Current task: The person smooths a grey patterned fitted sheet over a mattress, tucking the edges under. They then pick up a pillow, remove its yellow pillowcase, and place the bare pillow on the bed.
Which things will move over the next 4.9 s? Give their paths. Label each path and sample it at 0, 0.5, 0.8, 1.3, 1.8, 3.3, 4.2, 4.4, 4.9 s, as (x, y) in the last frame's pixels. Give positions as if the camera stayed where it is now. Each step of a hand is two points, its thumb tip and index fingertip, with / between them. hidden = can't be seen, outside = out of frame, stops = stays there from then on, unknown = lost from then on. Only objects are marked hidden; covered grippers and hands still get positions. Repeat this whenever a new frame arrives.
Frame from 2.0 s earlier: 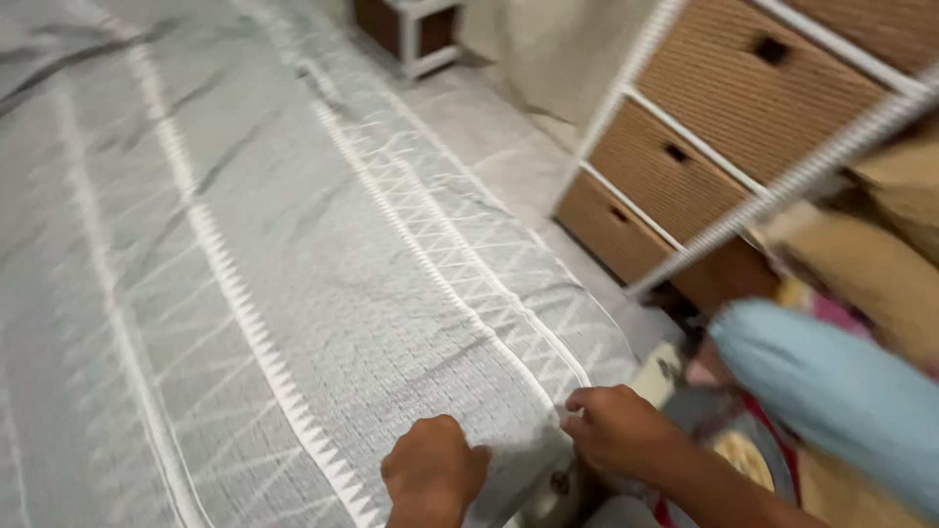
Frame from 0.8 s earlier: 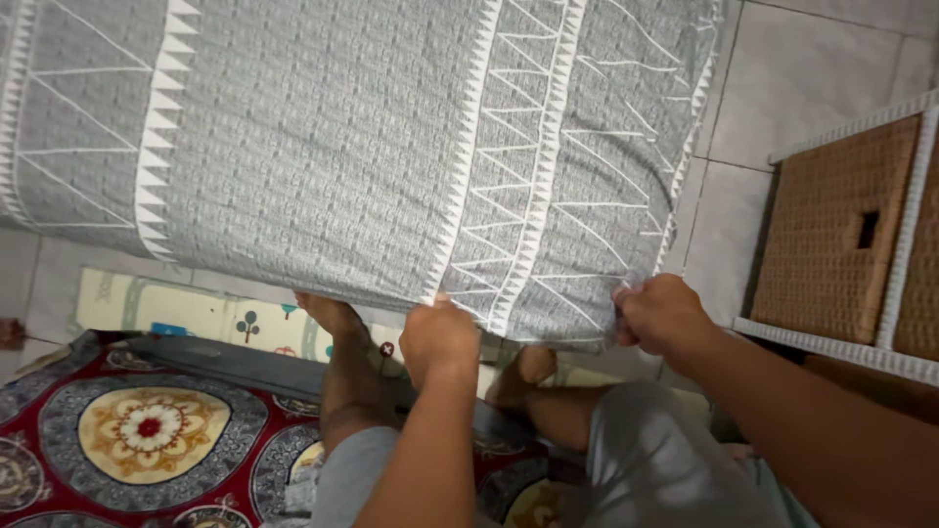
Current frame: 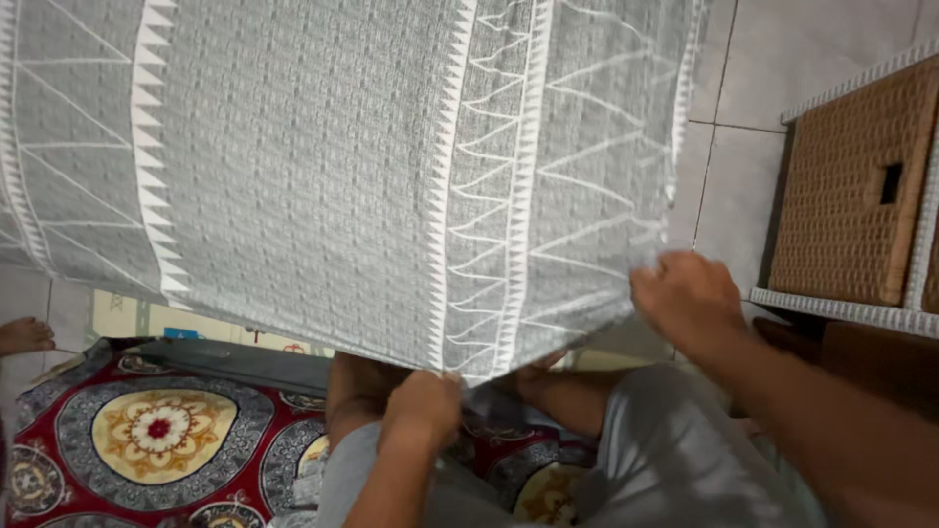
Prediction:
grey patterned fitted sheet: (323, 169) (306, 32) outside outside outside outside outside outside outside
left hand: (448, 375)/(443, 396) (555, 279)/(509, 288) (670, 202)/(590, 184) outside outside outside outside outside outside
right hand: (645, 276)/(663, 296) (686, 297)/(710, 271) (764, 229)/(796, 196) outside outside outside outside outside outside

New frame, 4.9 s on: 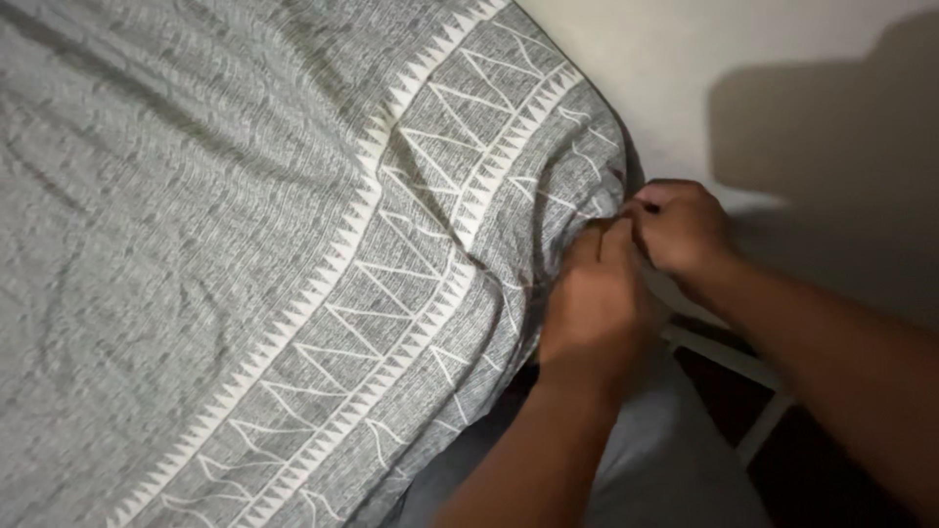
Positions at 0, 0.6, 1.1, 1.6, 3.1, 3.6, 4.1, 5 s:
grey patterned fitted sheet: (264, 213) (243, 247) (131, 225) (159, 228) stops
left hand: (629, 266)/(625, 213) (653, 261)/(607, 213) (613, 289)/(598, 259) (381, 336)/(328, 285) outside outside outside outside
right hand: (623, 207)/(623, 221) (633, 198)/(642, 195) (586, 179)/(598, 165) (469, 262)/(498, 162) outside outside outside outside

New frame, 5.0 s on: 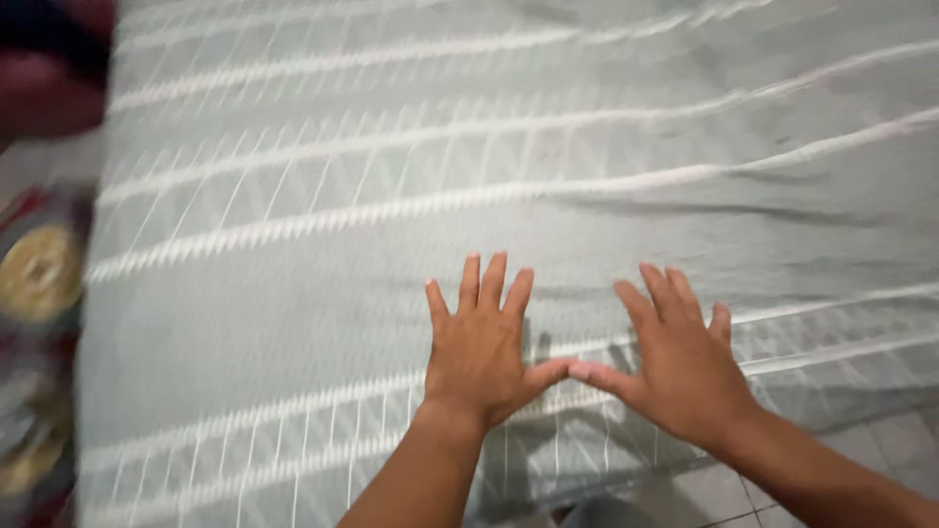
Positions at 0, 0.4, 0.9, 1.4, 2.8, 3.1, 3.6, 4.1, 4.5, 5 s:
grey patterned fitted sheet: (484, 191) (484, 191) (484, 191) (484, 191) (484, 191) (484, 191) (484, 191) (484, 191) (673, 346) (646, 292)
left hand: (578, 367)/(524, 267) (541, 416)/(557, 277) outside outside outside/(536, 442) outside/(606, 456) (691, 402)/(625, 401) (611, 431)/(627, 467) (624, 449)/(631, 441) (653, 416)/(662, 374)
right hand: (573, 375)/(624, 281) (534, 421)/(658, 356) outside outside outside outside (769, 491)/(865, 455) (804, 409)/(777, 450) (782, 378)/(736, 407) (853, 318)/(784, 332)

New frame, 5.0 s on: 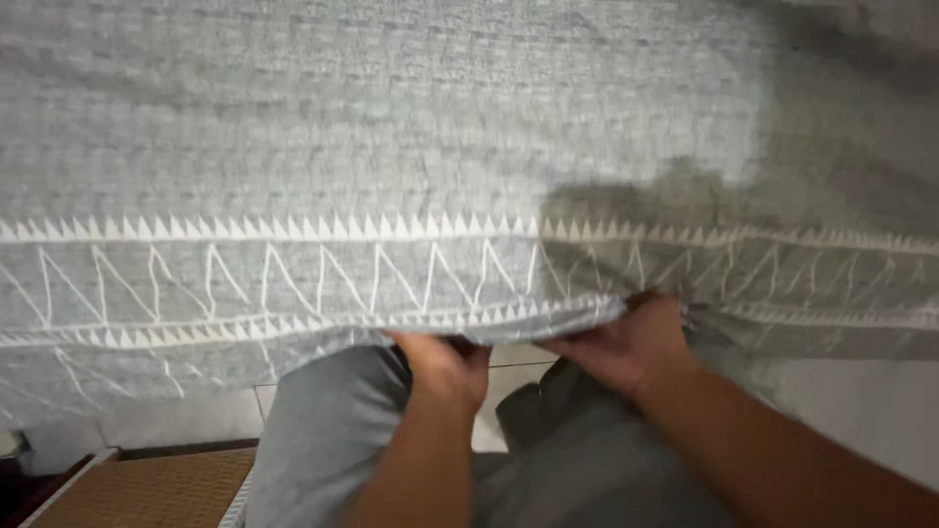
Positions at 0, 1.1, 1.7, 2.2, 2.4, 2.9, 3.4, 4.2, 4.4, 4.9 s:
grey patterned fitted sheet: (440, 169) outside stops
left hand: (372, 308)/(434, 271) (637, 334)/(502, 158) (779, 415)/outside outside outside (435, 401)/(472, 100) (181, 463)/(245, 230) outside outside outside
right hand: (630, 260)/(568, 258) (643, 297)/(811, 167) (786, 339)/outside outside outside (442, 431)/(724, 435) outside outside outside outside

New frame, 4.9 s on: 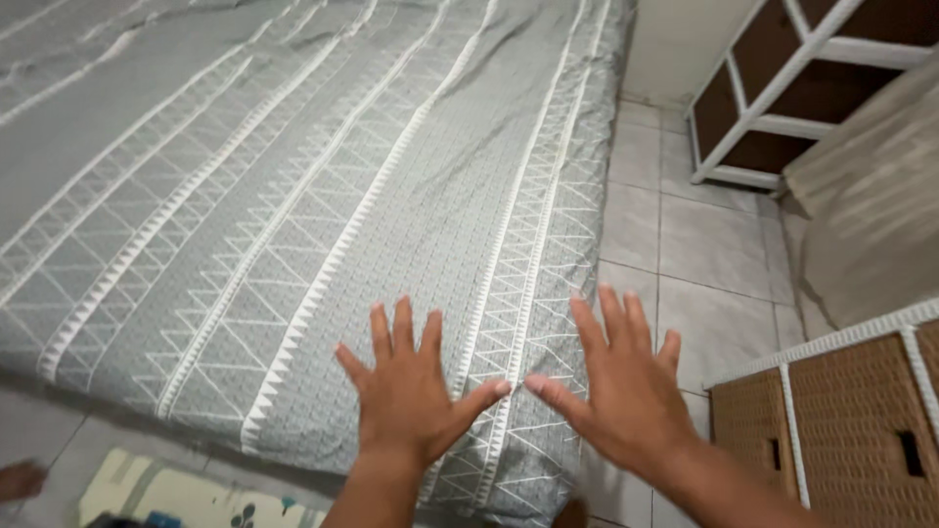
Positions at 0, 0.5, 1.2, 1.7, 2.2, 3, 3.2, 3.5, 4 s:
left hand: (509, 388)/(428, 310) (483, 346)/(393, 272) (438, 300)/(395, 212) (470, 426)/(499, 309) outside/(658, 520) outside outside outside outside
right hand: (530, 381)/(579, 296) (494, 354)/(542, 258) (447, 293)/(524, 224) (486, 445)/(618, 450) outside outside outside unknown

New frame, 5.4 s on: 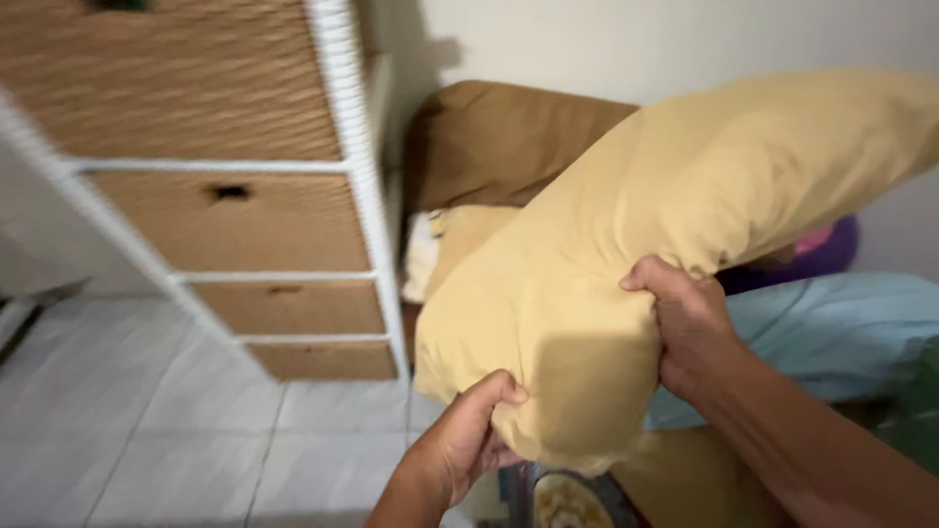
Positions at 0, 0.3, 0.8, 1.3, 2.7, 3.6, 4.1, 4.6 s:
yellow pillowcase: (646, 242) (412, 366) outside hidden hidden hidden outside hidden
left hand: (520, 385)/(545, 393) outside unknown
right hand: (631, 281)/(623, 271) (378, 513)/(370, 475) outside unknown

